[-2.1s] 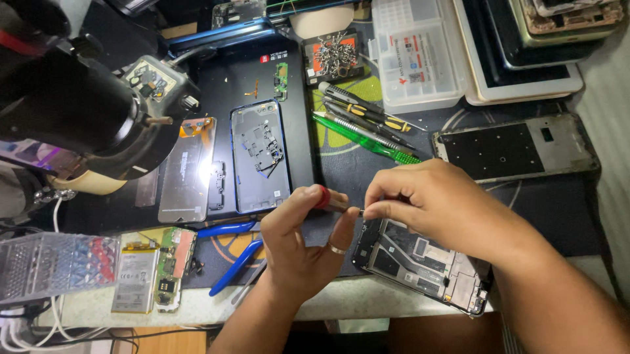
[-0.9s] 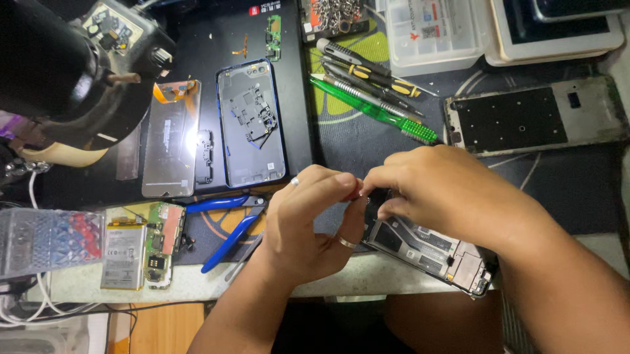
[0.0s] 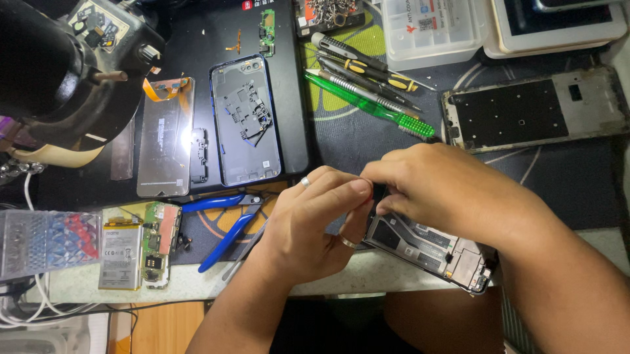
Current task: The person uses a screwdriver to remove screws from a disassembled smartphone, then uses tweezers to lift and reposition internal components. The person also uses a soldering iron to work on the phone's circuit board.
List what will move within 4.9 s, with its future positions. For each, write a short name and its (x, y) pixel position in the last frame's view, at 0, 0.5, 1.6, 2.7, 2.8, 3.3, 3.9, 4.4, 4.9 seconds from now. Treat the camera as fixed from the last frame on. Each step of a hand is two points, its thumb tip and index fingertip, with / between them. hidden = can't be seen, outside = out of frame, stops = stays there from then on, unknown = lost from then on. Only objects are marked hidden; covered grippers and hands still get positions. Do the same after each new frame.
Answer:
red-capped precision screwdriver: (370, 193) (351, 188) (361, 188) (367, 192) (368, 192) (350, 190) (336, 187) (340, 179) (338, 179)
left hand: (365, 199)/(360, 177) (367, 193)/(347, 163) (359, 202)/(348, 176) (364, 203)/(354, 176) (364, 206)/(359, 177) (360, 198)/(344, 175) (351, 195)/(317, 170) stops
right hand: (377, 213)/(368, 189) (376, 210)/(366, 179) (379, 211)/(363, 183) (374, 211)/(368, 184) (377, 212)/(359, 183) (370, 211)/(362, 187) (362, 193)/(371, 177) (367, 185)/(362, 177) (374, 185)/(357, 180)

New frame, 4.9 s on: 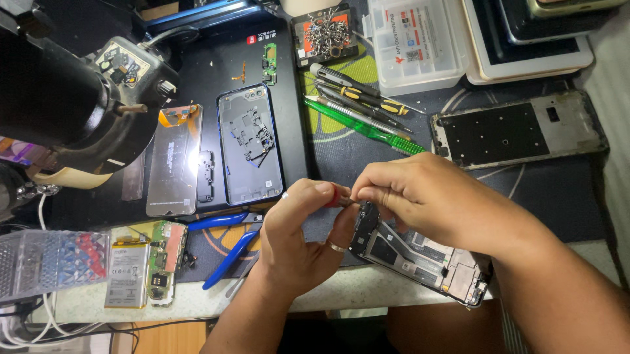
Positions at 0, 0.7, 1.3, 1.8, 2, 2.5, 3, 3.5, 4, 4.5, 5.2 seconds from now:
red-capped precision screwdriver: (338, 197) (370, 216) (370, 215) (358, 213) (358, 213) (355, 222) (349, 227) (350, 222) (356, 218) (347, 220) (327, 209)
left hand: (351, 208)/(319, 186) (364, 229)/(367, 209) (353, 234)/(365, 200) (365, 225)/(351, 195) (353, 228)/(350, 200) (357, 230)/(347, 205) (360, 236)/(343, 211) (352, 232)/(341, 209) (353, 228)/(349, 205) (352, 232)/(344, 206) (348, 222)/(307, 191)
right hand: (372, 202)/(356, 198) (379, 230)/(366, 205) (379, 230)/(371, 206) (378, 230)/(363, 208) (373, 230)/(368, 206) (370, 233)/(357, 208) (372, 229)/(353, 202) (369, 232)/(354, 207) (369, 232)/(356, 206) (368, 232)/(353, 205) (362, 230)/(354, 213)

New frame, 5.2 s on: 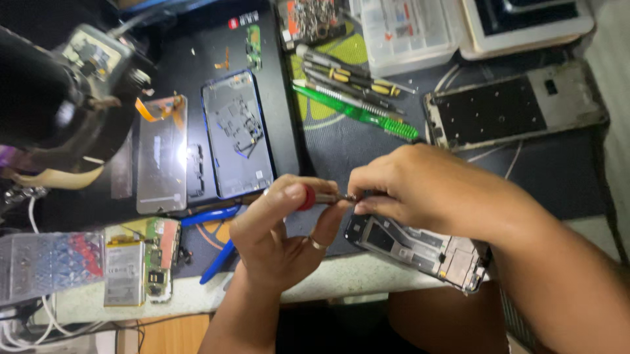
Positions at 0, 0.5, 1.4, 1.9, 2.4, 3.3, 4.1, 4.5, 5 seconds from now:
red-capped precision screwdriver: (320, 198) (328, 192) (331, 194) (357, 192) (360, 192) (341, 184) (354, 198) (359, 194) (349, 197)
opened smartphone chassis with flex cables: (417, 247) (418, 245) (387, 256) (371, 253) (370, 253) (366, 253) stops
left hand: (343, 210)/(297, 180) (347, 203)/(308, 179) (350, 204)/(312, 180) (361, 203)/(347, 181) (363, 201)/(350, 179) (342, 198)/(322, 178) (362, 213)/(345, 185) (354, 208)/(347, 186) (350, 206)/(340, 187)
right hand: (358, 217)/(350, 200) (353, 215)/(356, 196) (367, 213)/(368, 185) (372, 207)/(365, 179) (375, 208)/(362, 182) (374, 207)/(359, 185) (367, 205)/(351, 188) (365, 206)/(357, 191) (365, 208)/(356, 191)

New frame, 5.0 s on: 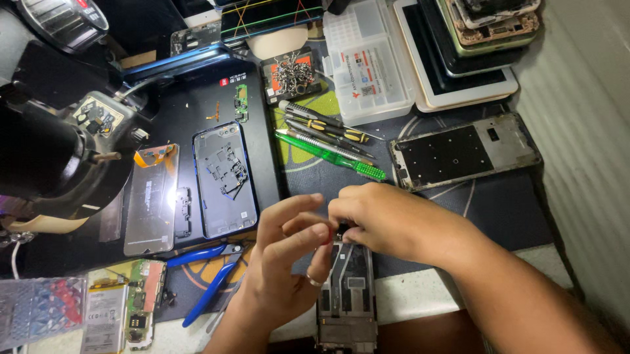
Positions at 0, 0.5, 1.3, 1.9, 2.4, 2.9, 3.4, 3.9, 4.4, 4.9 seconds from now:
red-capped precision screwdriver: (329, 234) (332, 234) (306, 234) (310, 227) (307, 218) (322, 215) (322, 216) (324, 216) (322, 215) (325, 221)
left hand: (331, 243)/(319, 225) (332, 245)/(321, 224) (321, 238)/(279, 225) (322, 232)/(285, 217) (317, 225)/(289, 205) (329, 222)/(303, 206) (327, 227)/(305, 206) (323, 228)/(311, 200) (320, 224)/(302, 203) (338, 227)/(317, 201)
right hand: (347, 244)/(338, 228) (345, 244)/(339, 228) (344, 237)/(340, 226) (345, 242)/(335, 233) (347, 244)/(342, 220) (352, 248)/(351, 222) (352, 248)/(353, 224) (349, 248)/(349, 224) (352, 250)/(347, 219) (354, 247)/(351, 225)

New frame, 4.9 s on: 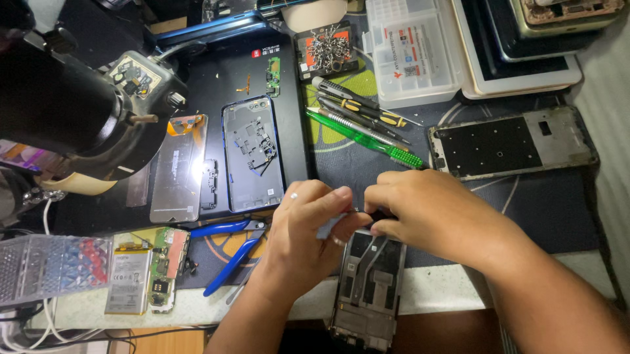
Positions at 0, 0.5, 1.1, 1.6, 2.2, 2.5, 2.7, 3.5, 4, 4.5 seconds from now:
red-capped precision screwdriver: (349, 206) (353, 201) (345, 203) (348, 206) (353, 203) (354, 203) (354, 204) (325, 203) (324, 197) (334, 203)
left hand: (361, 212)/(346, 184) (350, 214)/(340, 194) (349, 216)/(336, 189) (355, 215)/(339, 189) (351, 217)/(345, 190) (352, 217)/(349, 189) (349, 219)/(342, 193) (346, 219)/(306, 187) (343, 207)/(303, 182) (350, 213)/(317, 185)
right hand: (374, 234)/(373, 212) (370, 234)/(371, 207) (370, 235)/(367, 207) (372, 231)/(369, 209) (368, 233)/(367, 207) (368, 235)/(364, 207) (372, 234)/(365, 207) (357, 225)/(361, 209) (358, 221)/(361, 205) (358, 231)/(357, 210)

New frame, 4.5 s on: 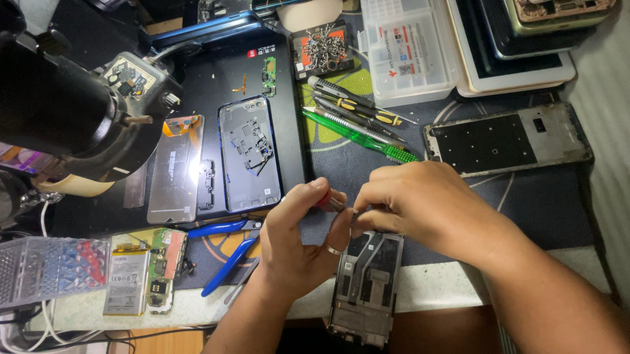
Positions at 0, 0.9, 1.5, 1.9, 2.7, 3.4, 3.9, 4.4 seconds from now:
red-capped precision screwdriver: (331, 202) (345, 205) (337, 206) (336, 205) (348, 207) (346, 207) (341, 210) (341, 210)
left hand: (347, 212)/(313, 184) (349, 209)/(336, 187) (356, 213)/(335, 186) (357, 211)/(330, 178) (346, 222)/(339, 196) (345, 221)/(335, 195) (356, 217)/(332, 188) (354, 217)/(335, 190)

